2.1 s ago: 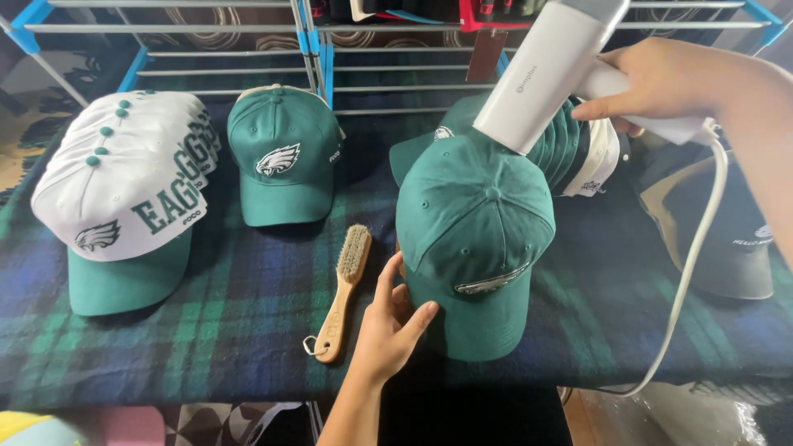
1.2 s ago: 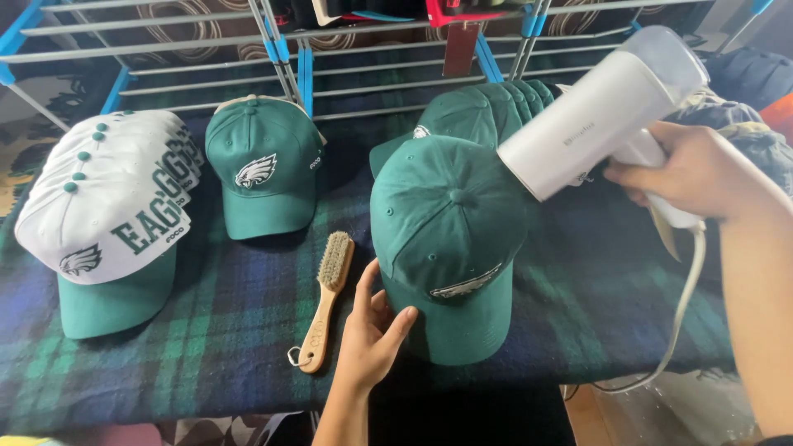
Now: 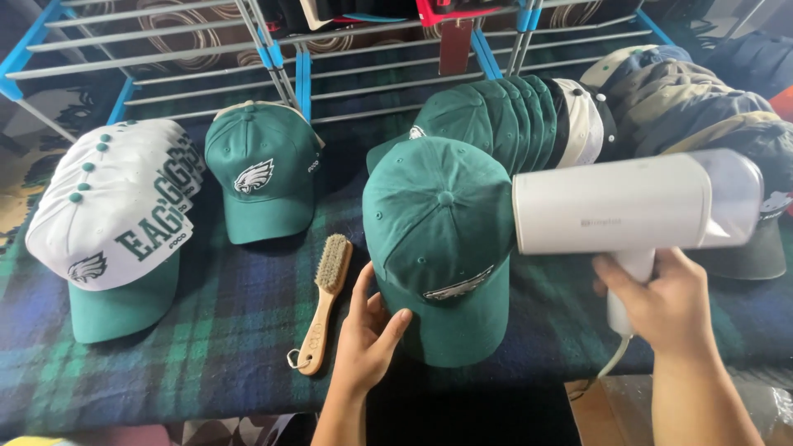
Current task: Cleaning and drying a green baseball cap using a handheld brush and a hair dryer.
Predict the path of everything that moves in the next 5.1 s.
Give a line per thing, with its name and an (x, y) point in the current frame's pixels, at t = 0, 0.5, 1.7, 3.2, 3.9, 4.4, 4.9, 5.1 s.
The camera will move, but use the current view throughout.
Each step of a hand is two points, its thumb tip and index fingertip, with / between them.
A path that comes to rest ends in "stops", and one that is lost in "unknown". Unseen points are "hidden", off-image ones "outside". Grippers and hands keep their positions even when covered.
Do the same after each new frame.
green baseball cap with eagle logo: (440, 245) (441, 245) (439, 244) (441, 243) (445, 243) (452, 229) (473, 199) (516, 233)
white handheld dryer: (632, 207) (608, 279) (633, 262) (619, 235) (605, 231) stops
left hand: (407, 313)/(378, 262) (407, 313)/(376, 261) (407, 314)/(376, 261) (405, 309)/(382, 278) (430, 336)/(404, 301) (431, 332)/(405, 292) (340, 285)/(313, 226) (354, 294)/(331, 235)
right hand: (602, 261)/(608, 265) (582, 321)/(584, 326) (591, 304)/(595, 306) (623, 268)/(615, 277) (621, 256)/(632, 259) (619, 259)/(637, 260) (714, 226)/(689, 191) outside/(657, 155)

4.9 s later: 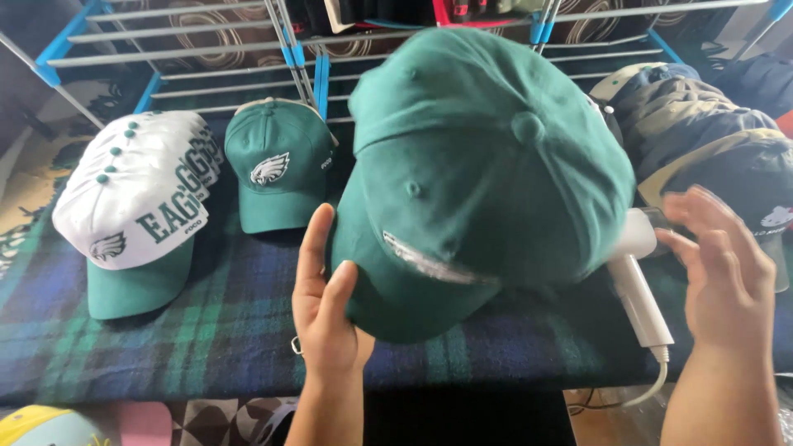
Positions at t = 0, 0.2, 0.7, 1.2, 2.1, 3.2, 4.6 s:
green baseball cap with eagle logo: (477, 186) (512, 215) (490, 296) (496, 95) (429, 131) stops
left hand: (348, 264)/(325, 211) (361, 272)/(342, 217) (369, 260)/(370, 231) (355, 175)/(277, 82) (397, 151)/(381, 133) (424, 36)/(416, 2) (391, 62)/(383, 30)
right hand: (708, 230)/(686, 198) (782, 288)/(649, 151) (728, 403)/(596, 357) (566, 161)/(576, 115) (462, 122)/(464, 96) (516, 10)/outside outside

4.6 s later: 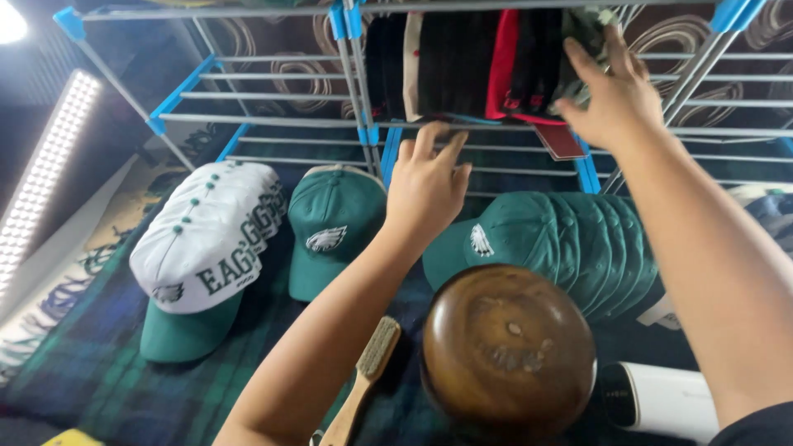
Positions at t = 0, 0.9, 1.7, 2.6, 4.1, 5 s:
green baseball cap with eagle logo: (332, 232) (332, 232) (305, 284) (534, 406) (494, 357) (501, 373)
left hand: (465, 166)/(462, 134) (303, 294)/(291, 279) (234, 360)/(230, 349) (394, 363)/(397, 352) (400, 362)/(402, 336) (405, 442)/(382, 388)
right hand: (559, 99)/(573, 37) (324, 385)/(319, 339) outside/(393, 435) (666, 436)/(685, 422) (612, 335)/(569, 289) (631, 363)/(595, 300)

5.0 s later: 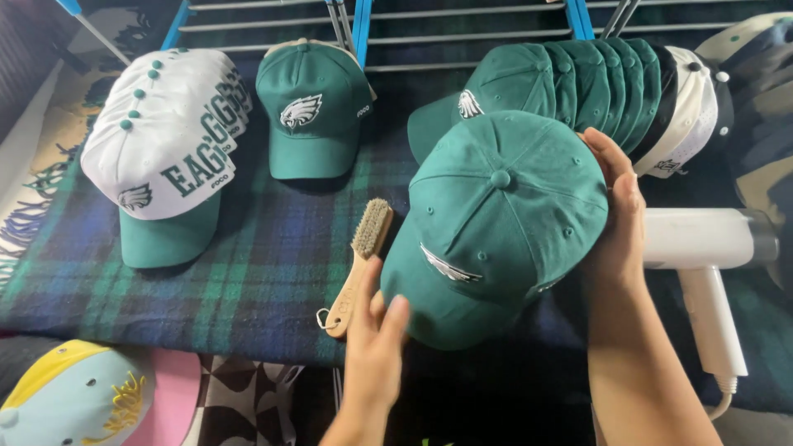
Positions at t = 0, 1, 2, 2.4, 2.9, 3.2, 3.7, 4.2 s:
green baseball cap with eagle logo: (493, 223) (500, 229) (496, 236) (500, 230) (498, 239) (496, 234) (497, 240) (499, 234)
left hand: (402, 301)/(376, 261) (434, 313)/(446, 300) (384, 198)/(376, 150) (408, 188)/(413, 146) (444, 131)/(481, 113) (413, 139)/(459, 125) (396, 213)/(417, 183) (395, 279)/(410, 244)
right hand: (630, 179)/(591, 135) (642, 201)/(583, 145) (657, 150)/(622, 107) (604, 175)/(573, 139) (527, 135)/(497, 113) (577, 141)/(532, 115) (607, 198)/(560, 155) (586, 267)/(566, 227)

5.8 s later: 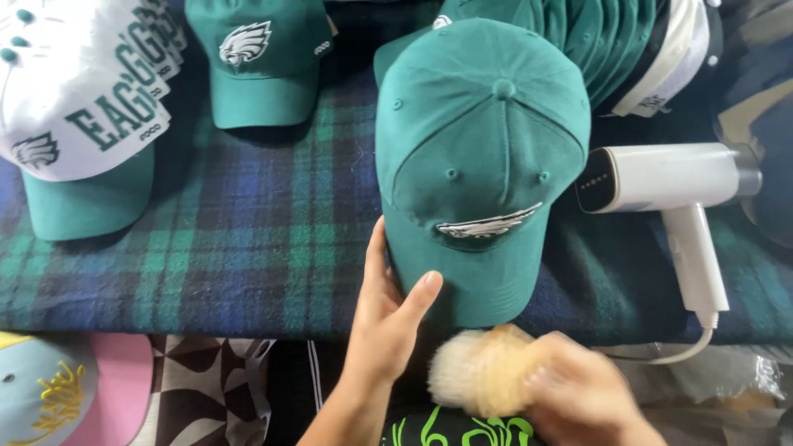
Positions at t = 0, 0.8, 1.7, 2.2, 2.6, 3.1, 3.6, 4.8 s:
wooden bristle brush: (496, 372) (627, 222) (545, 306) (500, 241) (579, 92) (578, 167) (578, 219) (441, 164)
left hand: (429, 277)/(384, 220) (419, 266)/(383, 220) (411, 245)/(377, 195) (420, 252)/(382, 192) (417, 246)/(385, 188) stops
right hand: (551, 366)/(535, 341) (636, 269)/(628, 260) (578, 343)/(580, 325) (585, 257)/(557, 249) (694, 138)/(649, 130) (605, 139)/(584, 89) (584, 259)/(598, 212) (566, 77)/(444, 101)

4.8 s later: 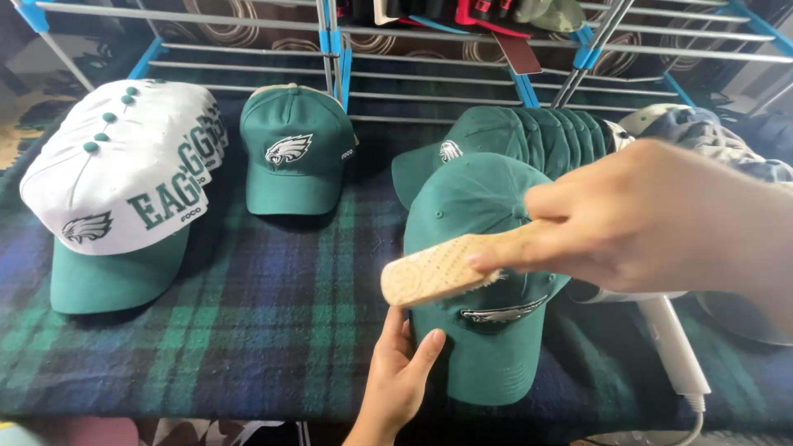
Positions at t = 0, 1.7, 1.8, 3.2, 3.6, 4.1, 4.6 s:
green baseball cap with eagle logo: (486, 275) (496, 270) (494, 269) (506, 258) stops
wooden bristle brush: (465, 263) hidden (604, 229) (394, 276) (490, 373) (433, 313) (519, 423)
left hand: (438, 332)/(406, 280) (444, 330)/(421, 292) (444, 330)/(428, 300) (367, 308)/(424, 319) (346, 312)/(415, 307) stops

